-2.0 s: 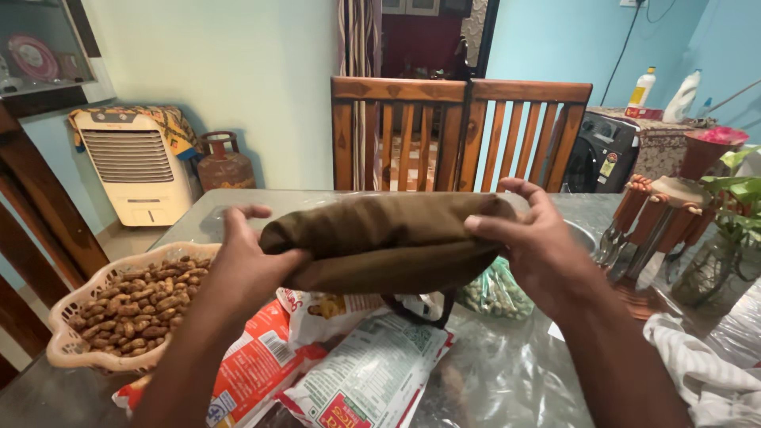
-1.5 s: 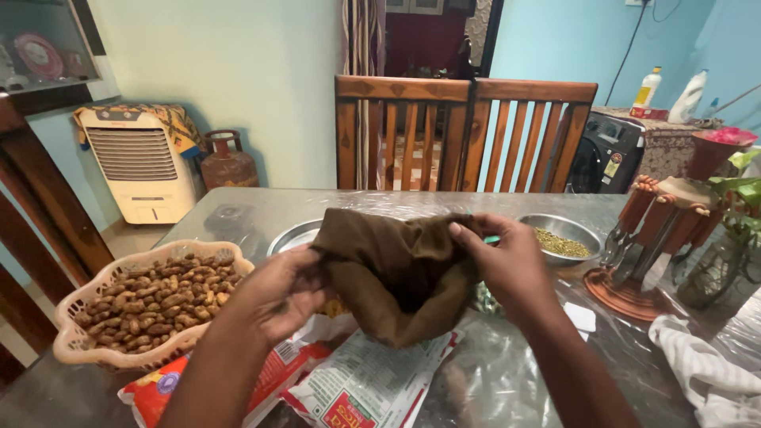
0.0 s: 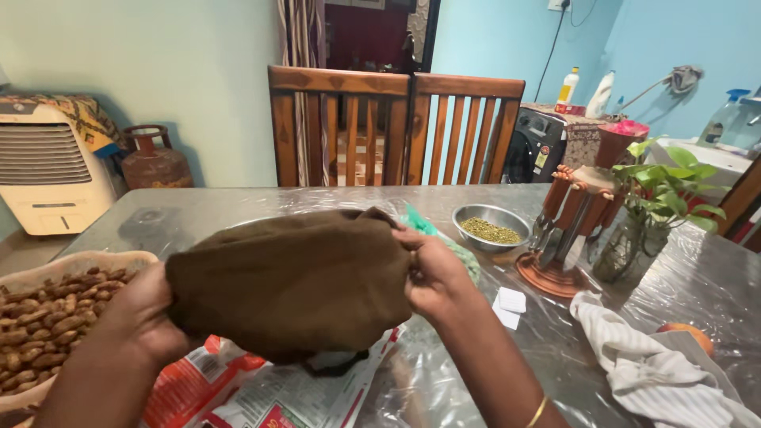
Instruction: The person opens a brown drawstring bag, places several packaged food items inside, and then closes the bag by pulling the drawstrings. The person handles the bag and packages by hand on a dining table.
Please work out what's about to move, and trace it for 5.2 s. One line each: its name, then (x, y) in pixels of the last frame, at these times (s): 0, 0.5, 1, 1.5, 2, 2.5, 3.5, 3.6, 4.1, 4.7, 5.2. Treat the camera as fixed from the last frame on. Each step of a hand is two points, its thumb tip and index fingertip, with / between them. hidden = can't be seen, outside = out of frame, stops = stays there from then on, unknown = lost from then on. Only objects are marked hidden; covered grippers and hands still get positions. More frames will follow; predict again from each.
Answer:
brown cloth bag: (291, 285) (295, 296) (289, 319) (252, 302) (252, 306) (240, 309) (276, 328) (283, 332) (355, 318) (324, 322) (345, 344)
white food packet with green print and red trim: (312, 390) (312, 390) (312, 390) (312, 390) (312, 390) (312, 390) (367, 294) (375, 276) (545, 193) (354, 275) (383, 349)
left hand: (208, 241)/(237, 242) (246, 267)/(207, 214) (263, 244)/(265, 228) (173, 213)/(175, 186) (190, 241)/(183, 226) (145, 251)/(137, 245) (248, 254)/(260, 228) (257, 261)/(269, 237) (341, 232)/(348, 238) (326, 192)/(354, 167) (369, 233)/(390, 193)
right hand: (394, 231)/(386, 221) (377, 224)/(372, 195) (371, 223)/(370, 192) (320, 341)/(319, 324) (296, 310)/(297, 271) (359, 277)/(366, 280) (379, 226)/(381, 223) (405, 206)/(405, 206) (589, 101)/(590, 116) (347, 230)/(345, 217) (359, 277)/(364, 269)

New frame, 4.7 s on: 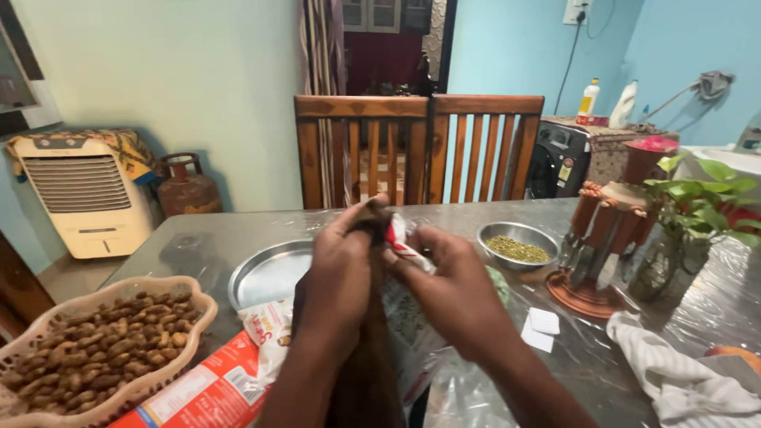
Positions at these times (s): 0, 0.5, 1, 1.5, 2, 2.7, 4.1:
brown cloth bag: (366, 351) (388, 374) (366, 338) (394, 323) (406, 349) (384, 345) (416, 344)
white food packet with green print and red trim: (414, 315) (436, 383) (435, 395) (437, 360) (432, 344) (436, 326) (463, 329)
left hand: (364, 224)/(390, 198) (407, 262)/(425, 222) (442, 287)/(464, 239) (391, 419)/(370, 371) (367, 308)/(356, 324) (303, 263)/(305, 287) (331, 232)/(339, 241)
right hand: (385, 260)/(381, 246) (396, 305)/(400, 296) (397, 300)/(399, 266) (442, 268)/(440, 260) (448, 290)/(442, 297) (446, 284)/(471, 271) (501, 226)/(519, 231)

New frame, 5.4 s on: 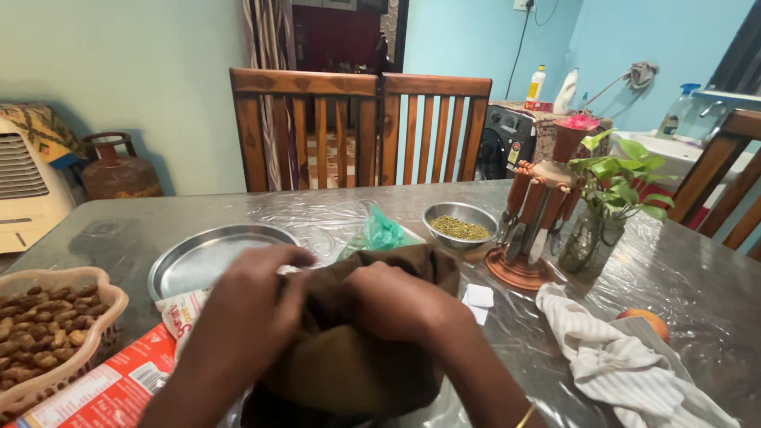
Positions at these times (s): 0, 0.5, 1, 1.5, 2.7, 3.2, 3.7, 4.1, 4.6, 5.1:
brown cloth bag: (357, 345) (377, 353) (349, 354) (342, 348) (312, 338) (313, 336) (321, 338) (315, 342) (315, 342) (308, 342)
white food packet with green print and red trim: hidden (353, 346) (338, 337) (330, 324) (316, 320) (316, 320) (316, 320) hidden hidden hidden
white and yellow food packet: (184, 315) (184, 315) (184, 315) (184, 315) (223, 304) (238, 298) (219, 281) (313, 248) (370, 224) (374, 210)
left hand: (307, 269)/(308, 254) (350, 371)/(335, 328) (318, 372)/(280, 349) (311, 331)/(298, 336) (234, 314)/(186, 300) (252, 283)/(232, 298) (235, 215)/(200, 236) (338, 255)/(270, 261) (270, 230)/(249, 237) (290, 235)/(309, 243)
right hand: (355, 310)/(348, 311) (360, 366)/(355, 313) (378, 339)/(370, 300) (359, 317)/(360, 316) (327, 287)/(319, 270) (333, 283)/(323, 267) (333, 272)/(336, 267) (391, 184)/(335, 198) (416, 189)/(412, 176) (432, 181)/(410, 164)

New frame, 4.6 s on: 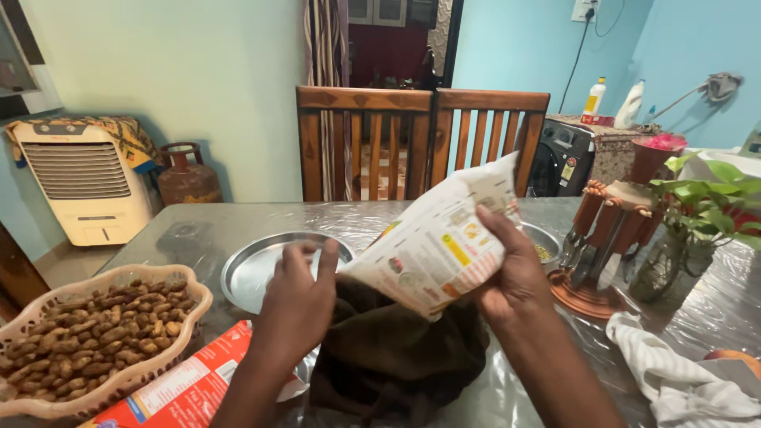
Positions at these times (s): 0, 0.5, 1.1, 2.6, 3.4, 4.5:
brown cloth bag: (398, 351) (396, 357) (391, 336) (393, 350) (399, 349) (386, 349)
white and yellow food packet: (438, 244) (444, 231) (407, 281) (401, 304) (404, 307) (392, 297)
left hand: (340, 244)/(317, 248) (359, 249)/(374, 258) (307, 234)/(327, 245) (334, 244)/(330, 250) (348, 252)/(334, 259) (358, 254)/(354, 244)
right hand: (483, 210)/(477, 197) (503, 205)/(478, 186) (417, 293)/(405, 289) (412, 300)/(411, 281) (465, 264)/(479, 257) (421, 288)/(395, 267)

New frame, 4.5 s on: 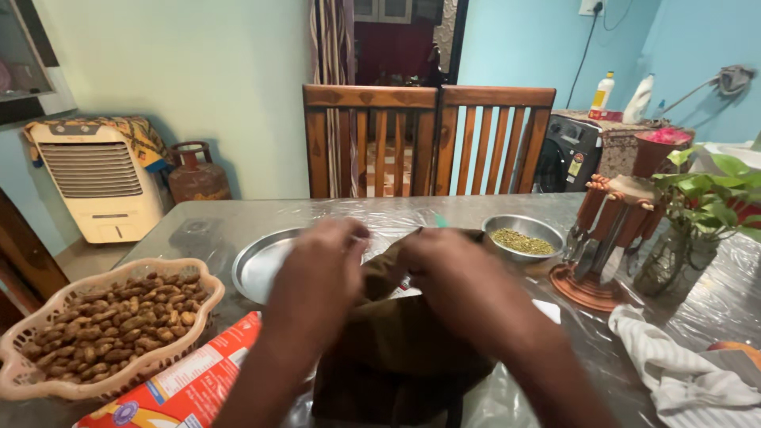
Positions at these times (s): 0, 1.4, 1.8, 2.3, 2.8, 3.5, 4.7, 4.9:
brown cloth bag: (398, 339) (422, 346) (407, 353) (415, 350) (399, 348) (416, 330) (413, 363) (413, 363)
white and yellow food packet: (404, 289) (411, 314) stops
red and orange food packet: (190, 380) (190, 380) (190, 380) (190, 380) (200, 387) (279, 241) (412, 284) (412, 279)
left hand: (370, 248)/(365, 239) (406, 288)/(399, 261) (363, 333)/(351, 290) (297, 324)/(281, 296) (281, 375)/(278, 341) (236, 148)/(214, 156) (356, 337)/(326, 316) (364, 318)/(351, 273)
right hand: (431, 281)/(406, 261) (422, 287)/(420, 245) (460, 308)/(446, 259) (416, 311)/(398, 254) (408, 302)/(395, 259) (339, 338)/(371, 184) (438, 307)/(420, 244) (446, 303)/(427, 240)

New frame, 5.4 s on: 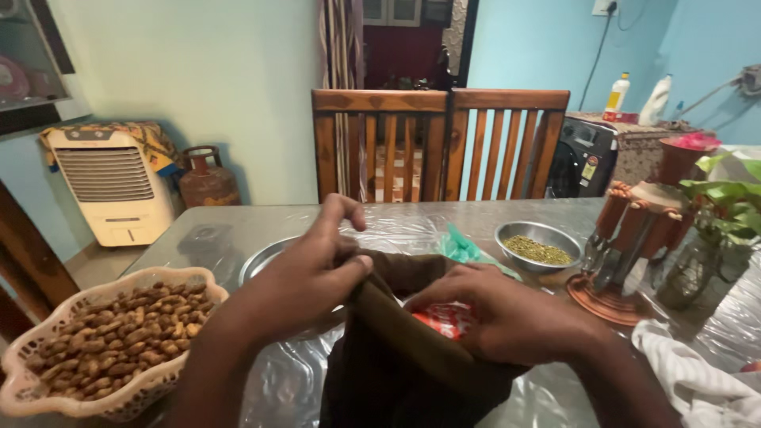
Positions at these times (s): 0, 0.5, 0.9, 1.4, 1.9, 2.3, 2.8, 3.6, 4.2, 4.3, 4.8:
brown cloth bag: (416, 363) (427, 352) (421, 332) (425, 340) (429, 323) (425, 319) (414, 315) (423, 327) (428, 325) (428, 328) (429, 340)
red and orange food packet: (442, 319) (484, 308) (470, 304) (453, 300) hidden hidden hidden hidden hidden hidden hidden
left hand: (366, 266)/(361, 235) (359, 253)/(352, 233) (316, 224)/(321, 212) (338, 249)/(329, 286) (337, 235)/(348, 220) (286, 190)/(283, 162) (287, 206)/(319, 184) (410, 297)/(397, 260) (353, 245)/(340, 216) (356, 238)/(336, 209) (443, 308)/(391, 220)
right hand: (465, 336)/(406, 309) (499, 272)/(514, 308) (516, 222)/(510, 244) (505, 232)/(502, 255) (530, 217)/(528, 207) (543, 209)/(536, 201) (515, 223)/(505, 231) (462, 223)/(447, 217) (558, 184)/(545, 180) (508, 222)/(513, 166) (467, 270)/(452, 227)

